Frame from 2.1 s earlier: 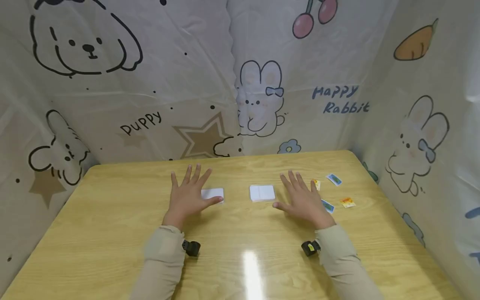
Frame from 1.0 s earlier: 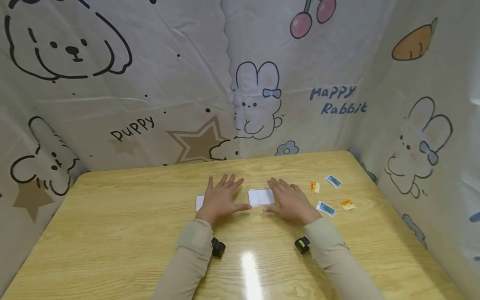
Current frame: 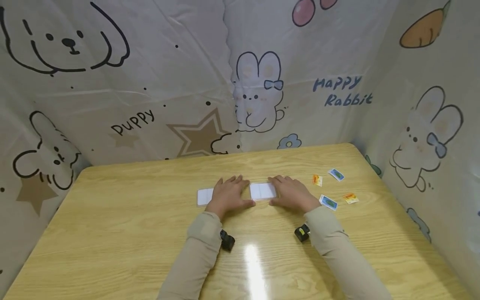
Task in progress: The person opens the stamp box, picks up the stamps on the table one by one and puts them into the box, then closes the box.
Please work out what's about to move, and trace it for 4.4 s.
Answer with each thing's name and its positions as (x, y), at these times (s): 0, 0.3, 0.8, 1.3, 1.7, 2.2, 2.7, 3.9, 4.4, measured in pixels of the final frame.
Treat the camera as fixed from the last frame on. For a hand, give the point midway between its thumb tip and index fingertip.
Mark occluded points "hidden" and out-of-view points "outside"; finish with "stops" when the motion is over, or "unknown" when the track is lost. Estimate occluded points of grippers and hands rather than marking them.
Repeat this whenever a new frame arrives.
clear plastic box lid: (263, 191) (262, 191) (263, 191) (263, 190) (267, 200) (268, 223) (268, 231) stops
right hand: (268, 188) (266, 188) (267, 188) (270, 189) (273, 199) (276, 218) (274, 227) (263, 210) (243, 199)

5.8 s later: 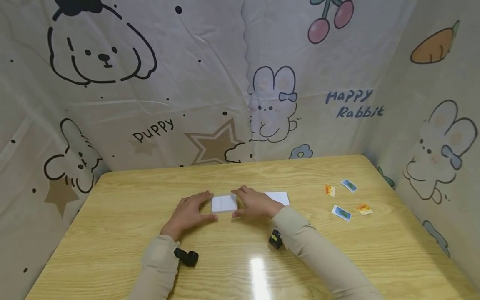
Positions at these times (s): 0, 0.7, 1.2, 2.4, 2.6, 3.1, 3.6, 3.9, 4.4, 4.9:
clear plastic box lid: (224, 203) (224, 203) (223, 204) (226, 221) (228, 232) (227, 246) stops
right hand: (232, 201) (231, 201) (231, 203) (236, 217) (238, 226) (237, 239) (235, 241) (235, 241) (256, 224) (296, 212)

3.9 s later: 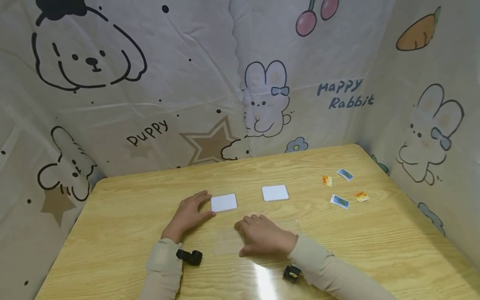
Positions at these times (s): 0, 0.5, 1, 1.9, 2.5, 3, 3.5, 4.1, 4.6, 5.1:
blue-green stamp: (340, 201) (340, 201) (340, 201) (340, 201) (340, 201) (340, 202) (338, 203) (331, 200) (311, 194) (292, 194)
left hand: (214, 202) (215, 199) (233, 187) (264, 189) (264, 192) stops
right hand: (237, 238) (256, 219) (295, 205) (332, 198) (335, 202) (334, 201) (333, 201) (326, 198) (307, 193) (288, 194)

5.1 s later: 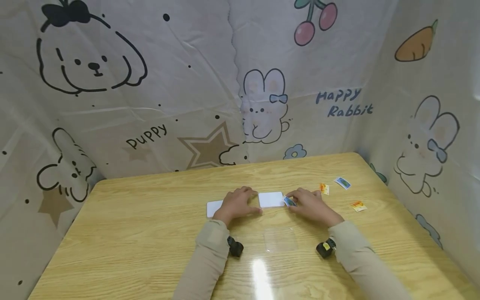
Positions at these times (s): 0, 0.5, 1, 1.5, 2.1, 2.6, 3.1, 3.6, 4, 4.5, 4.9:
blue-green stamp: (289, 201) (281, 198) stops
right hand: (285, 200) (278, 198) (277, 196) (277, 196) (274, 197) (275, 197) (275, 197) (277, 195) (299, 185) (326, 179) (333, 179)

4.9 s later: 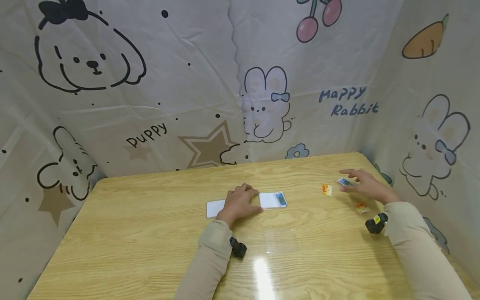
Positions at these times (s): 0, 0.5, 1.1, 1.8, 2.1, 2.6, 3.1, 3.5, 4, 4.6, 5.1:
blue-green stamp: (345, 182) (345, 182) (345, 184) (346, 184) (348, 184) (348, 182) (336, 179) (317, 180) (290, 189) (273, 196) (269, 197)
right hand: (336, 179) (340, 182) (341, 182) (339, 184) (340, 184) (340, 183) (327, 180) (311, 181) (284, 190) (268, 198) (266, 199)

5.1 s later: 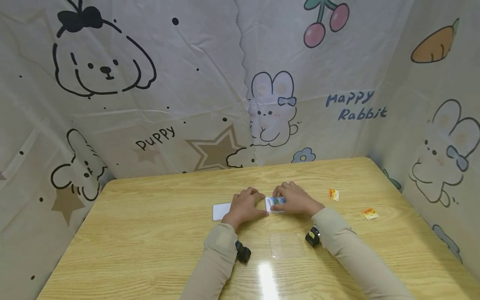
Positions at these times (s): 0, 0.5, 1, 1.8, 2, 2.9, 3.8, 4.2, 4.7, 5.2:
left hand: (266, 202) (266, 203) (266, 203) (266, 203) (266, 203) (266, 203) (266, 203) (263, 198) (247, 194) (225, 203)
right hand: (272, 202) (271, 203) (271, 201) (286, 200) (287, 201) (283, 202) (284, 201) (290, 198) (303, 191) (315, 187)

